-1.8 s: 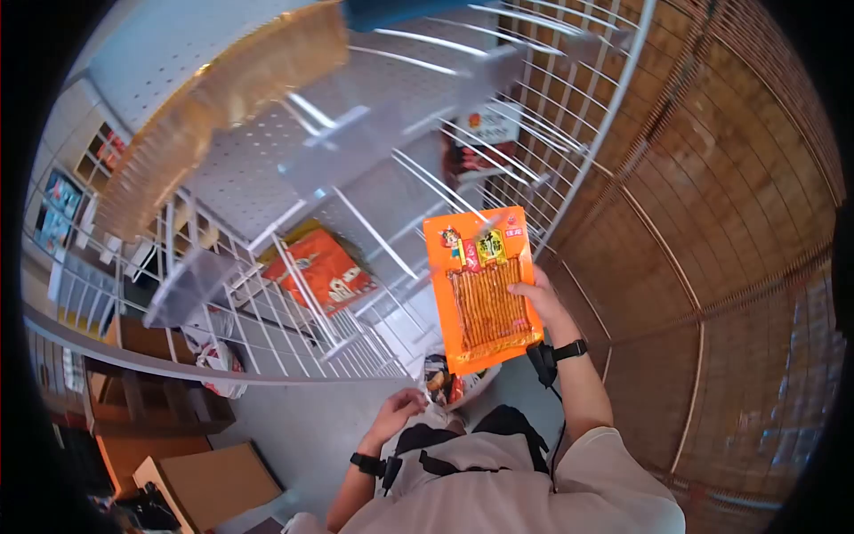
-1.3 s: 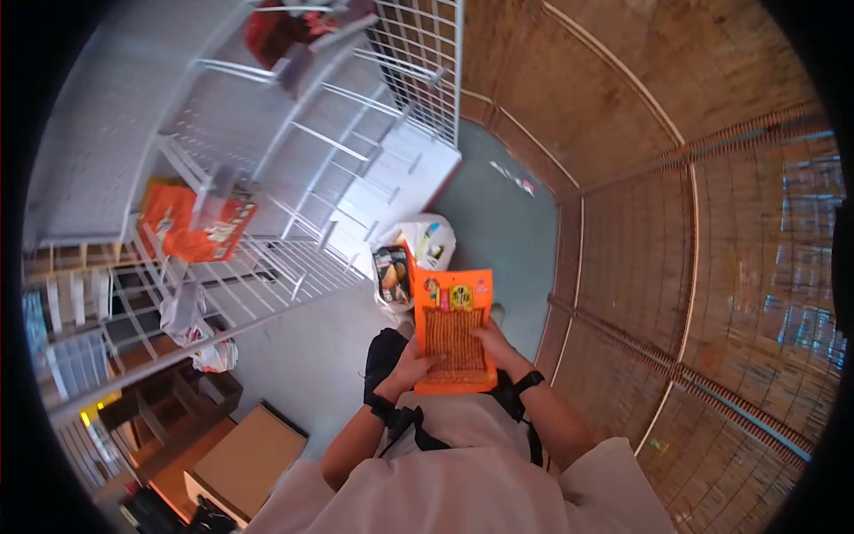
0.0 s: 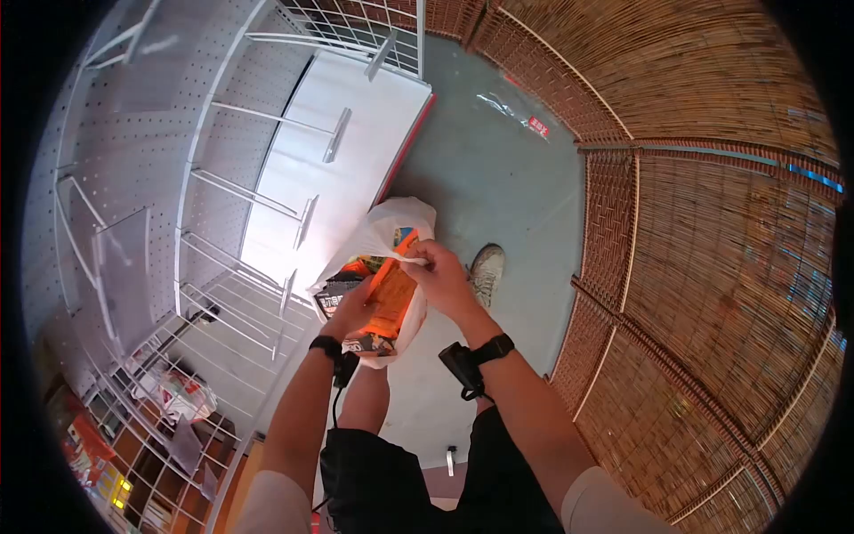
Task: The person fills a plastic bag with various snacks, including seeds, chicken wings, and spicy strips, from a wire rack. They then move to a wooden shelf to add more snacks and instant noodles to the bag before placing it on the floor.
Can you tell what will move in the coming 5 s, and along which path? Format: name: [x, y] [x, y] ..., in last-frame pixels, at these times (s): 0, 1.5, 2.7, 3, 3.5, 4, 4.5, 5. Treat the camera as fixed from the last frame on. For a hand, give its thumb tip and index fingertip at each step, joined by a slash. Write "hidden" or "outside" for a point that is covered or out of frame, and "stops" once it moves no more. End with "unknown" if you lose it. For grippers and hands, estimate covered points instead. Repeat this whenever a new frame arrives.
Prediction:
dark red snack packet: hidden hidden outside [368, 365] [404, 286] [410, 293] stops
right hand: [406, 264]/[410, 256] [471, 321]/[467, 314] [418, 314]/[410, 285] [433, 271]/[419, 256] [440, 284]/[425, 268] [477, 326]/[477, 308] [519, 344]/[518, 332] [508, 358]/[508, 347]

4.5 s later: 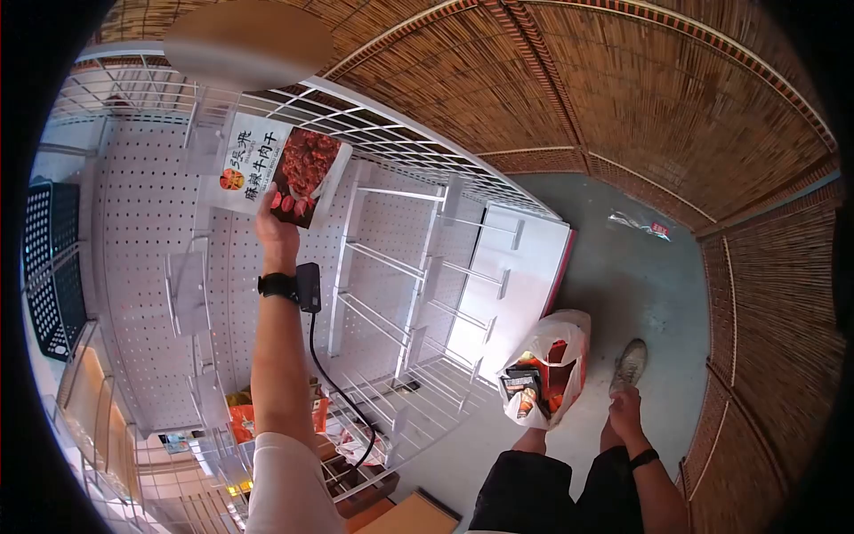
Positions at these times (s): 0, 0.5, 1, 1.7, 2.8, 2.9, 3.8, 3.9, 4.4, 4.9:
white plastic shopping bag with orange print: [546, 370] [546, 370] [546, 370] hidden [542, 370] [549, 372] [498, 473] [485, 496] outside outside
white beef jerky packet: [278, 168] [279, 167] [276, 176] [490, 356] hidden hidden hidden hidden hidden hidden
left hand: [270, 187]/[275, 185] [280, 181]/[280, 183] [272, 199]/[278, 194] [474, 405]/[468, 392] [527, 407]/[518, 401] [524, 413]/[519, 406] [433, 513]/[435, 503] outside/[414, 529] outside outside
right hand: [614, 407]/[614, 397] [605, 415]/[605, 408] [607, 420]/[607, 414] [600, 412]/[602, 409] [554, 375]/[555, 370] [552, 378]/[555, 374] [526, 481]/[530, 480] [528, 493]/[532, 491] [445, 500]/[453, 502] outside

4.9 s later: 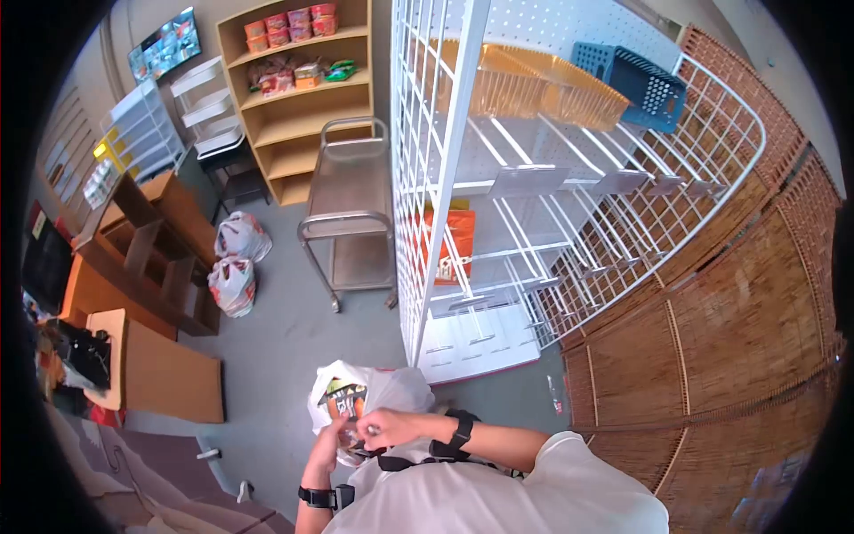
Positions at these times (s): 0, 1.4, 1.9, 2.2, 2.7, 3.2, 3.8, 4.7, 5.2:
white plastic shopping bag with orange print: [363, 400] [404, 388] [403, 392] [403, 407] [390, 424] [391, 447] [370, 457] [392, 432] [540, 406]
orange snack pouch: [450, 244] [450, 244] [450, 248] [444, 258] [475, 407] [387, 454] [386, 471] [359, 446] [543, 392]
left hand: [344, 416]/[359, 427] [357, 413]/[351, 397] [334, 428]/[341, 425] [338, 433]/[348, 431] [337, 416]/[351, 423] [312, 436]/[354, 430] [272, 473]/[325, 457] [295, 422]/[303, 427] [466, 360]/[455, 348]
right hand: [368, 447]/[375, 441] [488, 362]/[486, 361] [449, 266]/[465, 253] [448, 284]/[462, 289] [507, 421]/[518, 423] [396, 433]/[396, 432] [422, 428]/[427, 414] [456, 452]/[463, 452] [610, 439]/[615, 435]

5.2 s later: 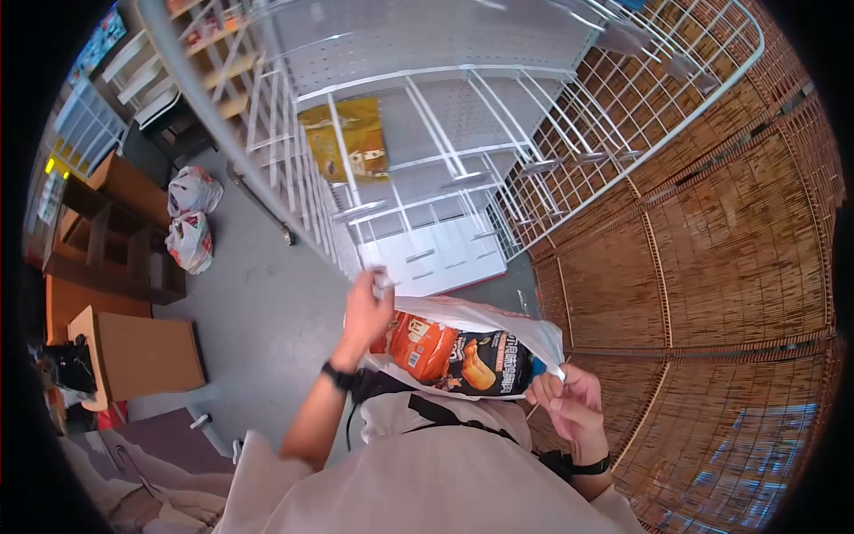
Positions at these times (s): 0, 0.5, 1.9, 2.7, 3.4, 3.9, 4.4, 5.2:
white plastic shopping bag with orange print: [460, 347] [545, 316] [431, 363] [167, 428] [83, 248] [113, 145] [166, 61] [226, 33]
orange snack pouch: [416, 346] [530, 295] [380, 394] [101, 462] hidden [73, 138] [131, 40] outside
mustard yellow snack pouch: [346, 140] [351, 133] [448, 377] [237, 402] [143, 254] [115, 131] [167, 52] [220, 34]
left hand: [383, 285]/[371, 271] [383, 135]/[325, 139] [418, 413]/[424, 404] [262, 425]/[248, 407] [163, 264]/[150, 244] [112, 215]/[103, 218] [150, 75]/[155, 74] [240, 10]/[249, 9]
right hand: [553, 404]/[562, 396] [622, 379]/[624, 375] [517, 388]/[522, 380] [188, 432]/[189, 419] [86, 225]/[94, 219] [110, 85]/[115, 81] [198, 28]/[203, 26] [219, 51]/[223, 49]

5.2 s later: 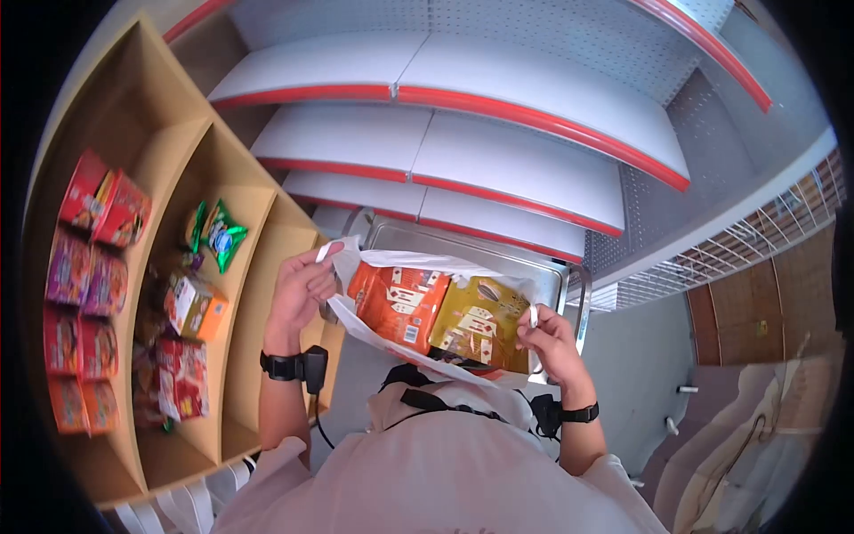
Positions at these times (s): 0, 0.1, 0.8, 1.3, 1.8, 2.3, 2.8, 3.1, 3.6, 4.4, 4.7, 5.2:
white plastic shopping bag with orange print: [434, 314] [428, 298] [352, 231] [334, 233] [317, 241] [362, 255] [368, 241] [370, 237] [387, 285] [435, 478] [469, 488] [484, 521]
orange snack pouch: [399, 303] [396, 281] [346, 190] [334, 189] [315, 194] [345, 202] [364, 180] [339, 219] hidden hidden hidden hidden
mustard yellow snack pouch: [480, 323] [473, 316] [333, 247] [322, 260] [299, 262] [328, 257] [340, 243] [359, 261] [399, 297] [458, 472] [482, 484] [490, 521]
left hand: [333, 261]/[346, 243] [333, 226]/[348, 215] [353, 163]/[356, 159] [312, 331]/[315, 323] [284, 312]/[290, 306] [308, 267]/[292, 241] [358, 210]/[357, 146] [390, 232]/[392, 193] [380, 299]/[375, 276] [468, 493]/[456, 480] [491, 504]/[475, 499] [514, 526]/[512, 528]
right hand: [527, 331]/[525, 323] [518, 336]/[520, 324] [301, 309]/[280, 286] [316, 325]/[306, 324] [462, 343]/[468, 333] [535, 360]/[536, 352] [522, 373]/[523, 369] [523, 396]/[524, 394] [563, 375]/[563, 374] [570, 331]/[570, 335] [569, 330]/[568, 334] [568, 304]/[569, 310]

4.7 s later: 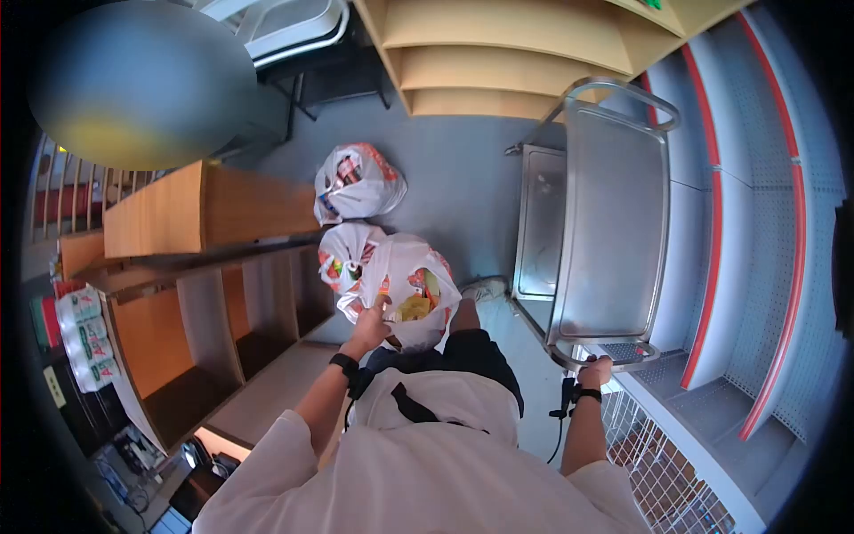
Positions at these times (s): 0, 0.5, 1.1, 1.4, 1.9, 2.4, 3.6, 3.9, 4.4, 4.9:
white plastic shopping bag with orange print: [404, 291] [341, 323] [345, 338] [343, 333] [354, 338] [345, 340] [345, 339] [343, 340] [336, 335] [359, 332]
mustard yellow snack pouch: [414, 306] [345, 330] [351, 342] [353, 348] [356, 354] [340, 350] [352, 360] [342, 362] hidden hidden
left hand: [385, 326]/[389, 304] [345, 362]/[338, 360] [341, 368]/[338, 367] [334, 365]/[332, 368] [360, 374]/[354, 375] [337, 380]/[333, 375] [333, 382]/[334, 377] [330, 381]/[322, 371] [346, 351]/[335, 343] [360, 270]/[349, 249]
right hand: [605, 357]/[599, 357] [620, 349]/[612, 352] [625, 353]/[622, 358] [640, 357]/[636, 358] [645, 360]/[639, 364] [636, 360]/[630, 365] [630, 357]/[628, 360] [632, 361]/[633, 361] [635, 364]/[633, 366] [630, 369]/[626, 374]

